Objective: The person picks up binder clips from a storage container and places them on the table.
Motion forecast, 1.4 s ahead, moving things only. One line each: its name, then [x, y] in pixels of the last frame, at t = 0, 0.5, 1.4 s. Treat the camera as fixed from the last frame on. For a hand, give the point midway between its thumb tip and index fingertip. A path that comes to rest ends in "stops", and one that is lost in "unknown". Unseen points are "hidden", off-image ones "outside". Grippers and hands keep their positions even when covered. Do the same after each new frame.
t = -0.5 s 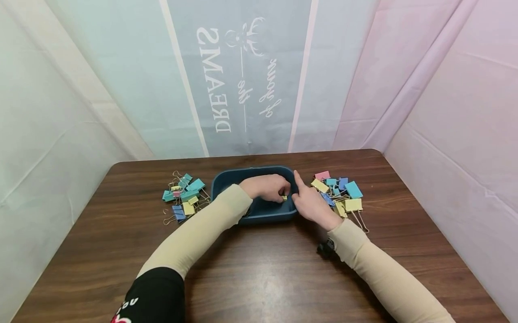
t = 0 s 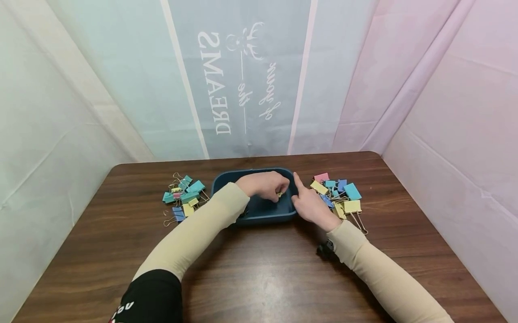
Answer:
small yellow binder clip: [279, 194] [249, 172] [187, 185]
left hand: [284, 197] [251, 175] [188, 186]

